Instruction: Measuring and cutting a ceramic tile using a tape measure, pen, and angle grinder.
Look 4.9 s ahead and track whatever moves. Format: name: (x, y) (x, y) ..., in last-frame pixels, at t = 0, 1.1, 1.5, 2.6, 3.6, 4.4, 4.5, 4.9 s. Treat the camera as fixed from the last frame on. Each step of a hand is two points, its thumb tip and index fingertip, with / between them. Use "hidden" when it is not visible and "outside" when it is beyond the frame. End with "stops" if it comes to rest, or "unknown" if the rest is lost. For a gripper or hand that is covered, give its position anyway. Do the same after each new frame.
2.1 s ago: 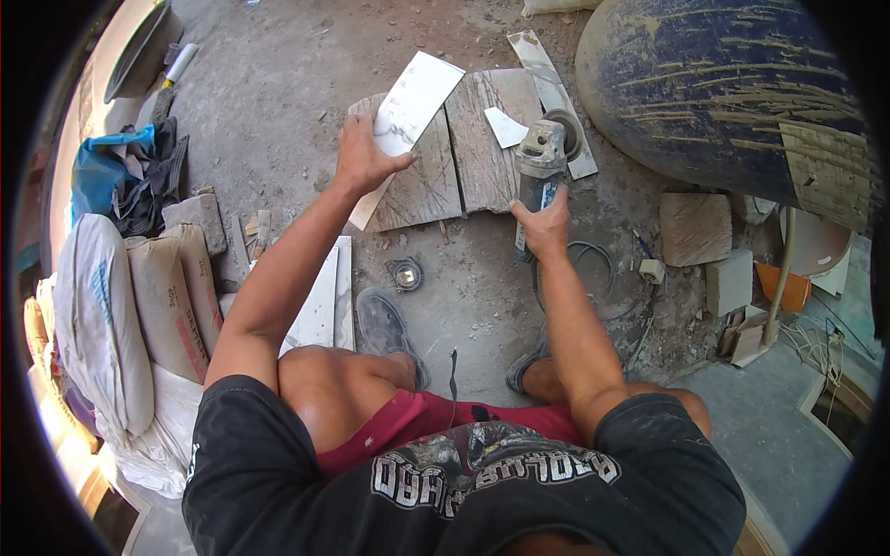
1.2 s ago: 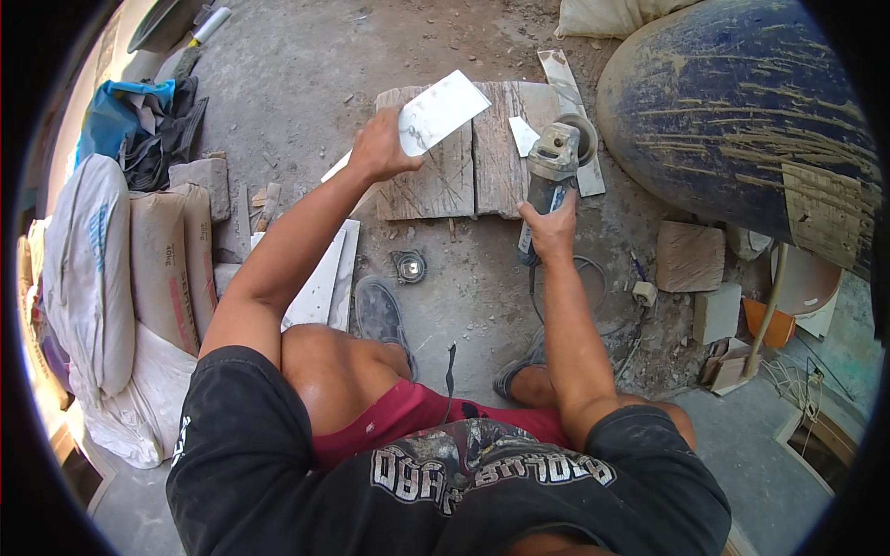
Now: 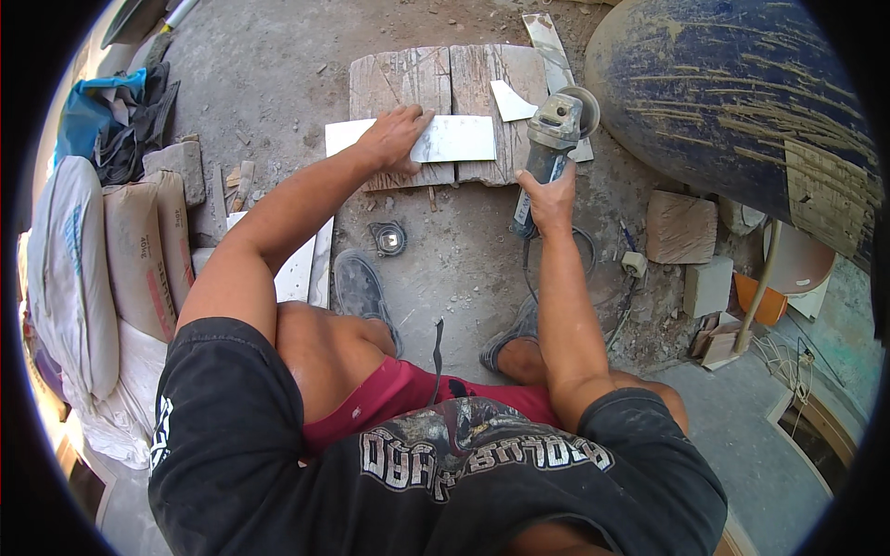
white marbled rectangular tile: (421, 139) (400, 110) (401, 109) hidden (400, 110) stops
angle grinder: (549, 146) (459, 129) (457, 137) (454, 133) (453, 134) (455, 139) (454, 138) (458, 145)
left hand: (409, 166)/(430, 112) (395, 146)/(399, 97) (389, 148)/(394, 97) unknown
right hand: (520, 174)/(556, 155) (458, 165)/(485, 141) (453, 174)/(479, 151) (449, 173)/(477, 143) (451, 173)/(478, 147) stops

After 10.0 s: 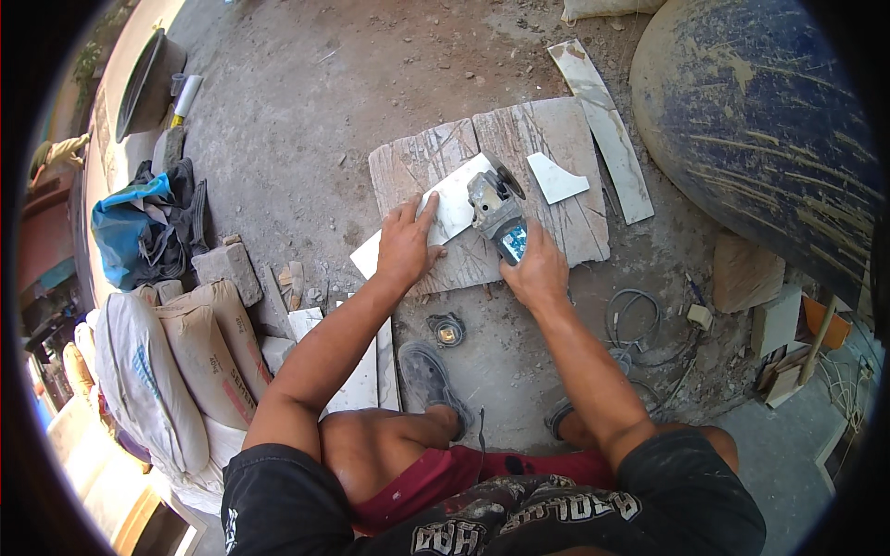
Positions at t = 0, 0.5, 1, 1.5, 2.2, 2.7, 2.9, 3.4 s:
angle grinder: (503, 221) (499, 215) (502, 224) (506, 235) (527, 246) (580, 224) (590, 232) (594, 234)
right hand: (508, 261)/(530, 222) (505, 257)/(527, 217) (510, 263)/(530, 225) (514, 275)/(536, 237) (526, 282)/(553, 245) (558, 268)/(596, 235) (565, 274)/(604, 240) (568, 282)/(597, 242)

